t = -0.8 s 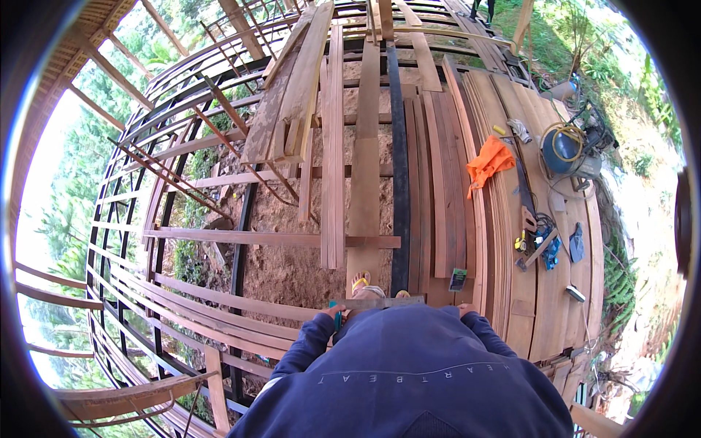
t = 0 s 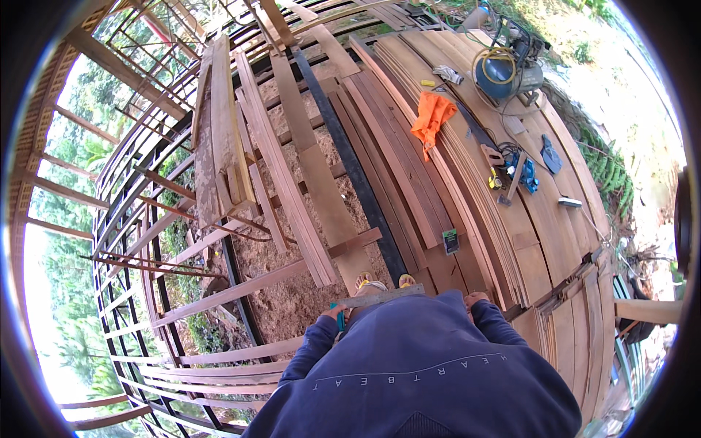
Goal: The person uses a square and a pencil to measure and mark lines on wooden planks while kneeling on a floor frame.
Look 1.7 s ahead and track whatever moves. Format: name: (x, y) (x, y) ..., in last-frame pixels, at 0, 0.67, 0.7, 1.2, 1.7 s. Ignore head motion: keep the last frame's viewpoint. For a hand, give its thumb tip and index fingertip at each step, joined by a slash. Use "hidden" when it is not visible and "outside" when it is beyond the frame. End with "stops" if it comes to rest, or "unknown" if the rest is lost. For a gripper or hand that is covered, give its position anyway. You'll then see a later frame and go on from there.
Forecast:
metal try square with teal handle: (368, 300) (334, 271) (336, 270) (339, 250) (380, 258)
left hand: (345, 303)/(348, 307) (330, 269)/(330, 271) (331, 268)/(330, 270) (334, 247)/(327, 249) (357, 246)/(354, 250)
right hand: (467, 297)/(467, 301) (439, 318)/(439, 317) (438, 323)/(439, 321) (412, 346)/(412, 345) (433, 316)/(448, 312)

